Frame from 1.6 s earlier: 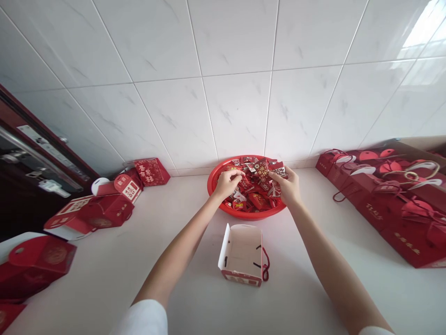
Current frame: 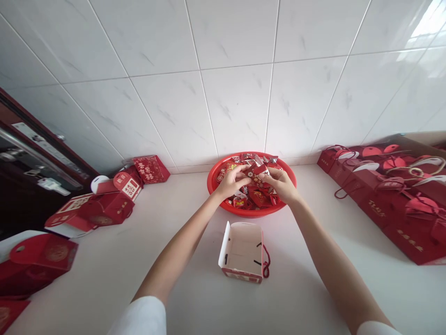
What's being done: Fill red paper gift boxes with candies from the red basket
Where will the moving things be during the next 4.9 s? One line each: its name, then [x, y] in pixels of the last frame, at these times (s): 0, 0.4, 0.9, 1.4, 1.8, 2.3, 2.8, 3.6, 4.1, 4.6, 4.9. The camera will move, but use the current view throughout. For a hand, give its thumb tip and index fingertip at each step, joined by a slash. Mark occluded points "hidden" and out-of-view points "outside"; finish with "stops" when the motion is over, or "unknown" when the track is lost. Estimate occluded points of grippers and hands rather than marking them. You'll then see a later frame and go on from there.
handful of red and white wrapped candies: [263, 172] [274, 170] [273, 169] [273, 169] [273, 169] [272, 169] [272, 170] [266, 170] [274, 168] [273, 168] [270, 172]
left hand: [252, 180]/[254, 169] [255, 184]/[255, 183] [249, 197]/[257, 203] [251, 198]/[256, 199] [246, 170]/[245, 177] [245, 175]/[242, 163] [238, 172]/[238, 169] [254, 175]/[258, 166] [243, 204]/[255, 205] [251, 196]/[253, 198] [242, 190]/[242, 184]
right hand: [259, 175]/[257, 176] [272, 164]/[271, 166] [271, 164]/[270, 166] [270, 165]/[269, 165] [271, 164]/[269, 166] [270, 164]/[268, 166] [269, 165]/[266, 166] [262, 170]/[263, 171] [271, 164]/[273, 166] [271, 164]/[273, 166] [267, 167]/[268, 166]

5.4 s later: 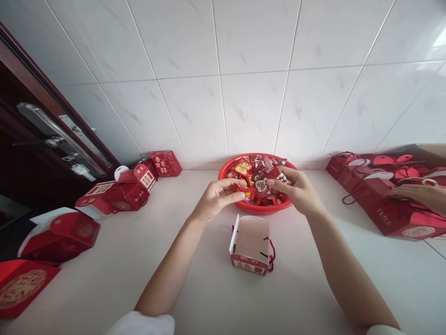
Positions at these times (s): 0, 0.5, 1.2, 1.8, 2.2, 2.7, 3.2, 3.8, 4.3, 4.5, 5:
red gift box with white label and cord handles: [251, 245] [251, 245] [251, 245] [261, 241] [261, 239] [261, 239] [262, 245] [262, 242] [266, 246] stops
handful of red and white wrapped candies: [270, 181] [269, 205] [271, 202] [266, 211] [273, 200] [263, 210] [260, 241] [260, 241] hidden hidden hidden
small red and yellow wrapped candy: [246, 194] [245, 226] hidden hidden hidden hidden hidden hidden hidden hidden hidden
left hand: [246, 194]/[247, 187] [247, 220]/[251, 214] [240, 227]/[246, 223] [245, 218]/[248, 219] [250, 215]/[249, 214] [252, 223]/[254, 223] [255, 252]/[261, 224] [258, 245]/[255, 222] [272, 250]/[270, 229] [275, 258]/[274, 236] [264, 238]/[253, 227]
right hand: [267, 181]/[266, 180] [259, 211]/[261, 211] [260, 213]/[267, 215] [259, 216]/[261, 220] [260, 200]/[266, 203] [259, 210]/[260, 210] [262, 226]/[251, 225] [272, 232]/[264, 220] [272, 233]/[264, 212] [270, 233]/[272, 209] [276, 232]/[269, 234]

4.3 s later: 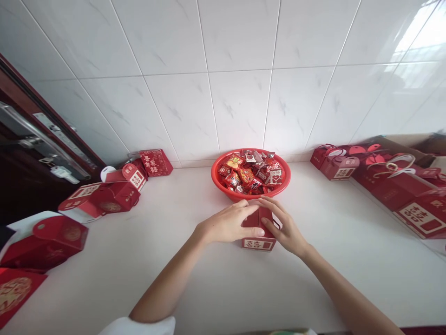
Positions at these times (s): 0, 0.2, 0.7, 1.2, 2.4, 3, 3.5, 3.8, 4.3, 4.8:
red gift box with white label and cord handles: [259, 230] [259, 231] [258, 232] [260, 232] [264, 229] [263, 231] [265, 230] [266, 227] [265, 227] [269, 218]
left hand: [264, 231]/[262, 215] [267, 237]/[266, 221] [257, 224]/[247, 215] [259, 223]/[257, 218] [262, 223]/[256, 216] [262, 226]/[256, 219] [263, 223]/[257, 216] [264, 221]/[259, 216] [261, 219]/[262, 210] [251, 193]/[258, 185]
right hand: [264, 217]/[256, 200] [262, 218]/[263, 196] [268, 216]/[261, 219] [270, 211]/[265, 214] [273, 208]/[281, 223] [271, 211]/[277, 227] [275, 211]/[283, 226] [288, 205]/[292, 215] [287, 209]/[283, 210] [285, 196]/[285, 204]

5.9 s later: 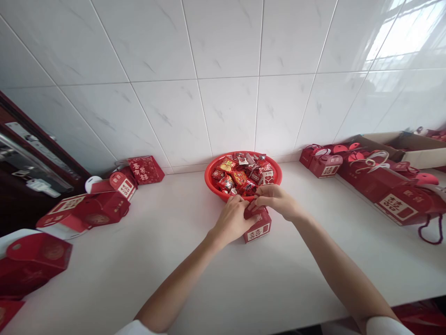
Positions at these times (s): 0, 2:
left hand: [257, 215]/[254, 213] [271, 236]/[273, 237]

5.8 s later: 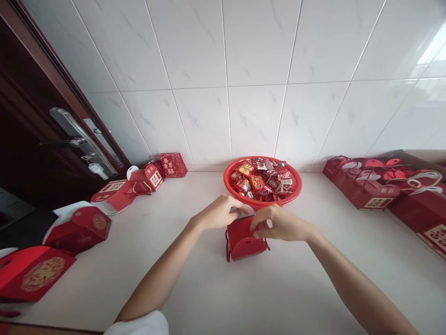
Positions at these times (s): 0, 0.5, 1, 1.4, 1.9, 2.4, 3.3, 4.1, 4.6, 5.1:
dark red gift box with gold emblem and rounded flaps: [246, 237] [239, 238] [239, 238] [249, 235] [253, 240] [256, 233] stops
left hand: [238, 213]/[254, 215] [249, 215]/[254, 219] [241, 221]/[253, 218] [234, 224]/[250, 208] [235, 242]/[251, 212] [240, 235]/[250, 206] [248, 183]/[254, 180] [255, 177]/[259, 167] [259, 175]/[260, 168] [254, 170]/[260, 170]
right hand: [254, 233]/[254, 239] [251, 245]/[252, 252] [251, 242]/[249, 247] [265, 240]/[262, 226] [269, 239]/[271, 229] [273, 221]/[270, 215] [264, 191]/[262, 185] [268, 187]/[268, 189] [268, 175]/[269, 179] [267, 185]/[269, 180]

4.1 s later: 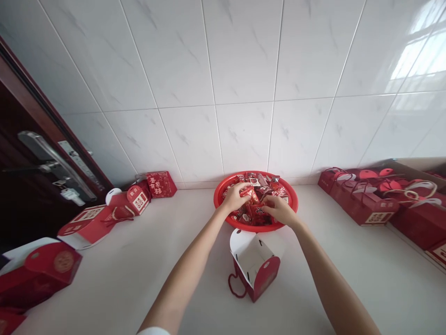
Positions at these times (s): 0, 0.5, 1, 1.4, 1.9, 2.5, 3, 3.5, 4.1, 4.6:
handful of red and gold wrapped candies: [249, 194] [256, 199] [257, 204] [268, 196] [267, 197] [263, 198] [279, 196] stops
left hand: [249, 196]/[252, 184] [253, 194]/[253, 186] [248, 188]/[254, 188] [247, 209]/[255, 198] [252, 197]/[247, 201] [264, 204]/[255, 207] [260, 207]/[255, 193] [237, 182]/[241, 176] [253, 216]/[259, 203] [254, 208]/[261, 197]
right hand: [263, 207]/[263, 208] [262, 194]/[264, 198] [262, 205]/[263, 198] [272, 193]/[275, 189] [271, 194]/[272, 188] [260, 196]/[259, 194] [278, 187]/[280, 190] [281, 186]/[282, 191] [279, 186]/[279, 190] [278, 187]/[278, 192]

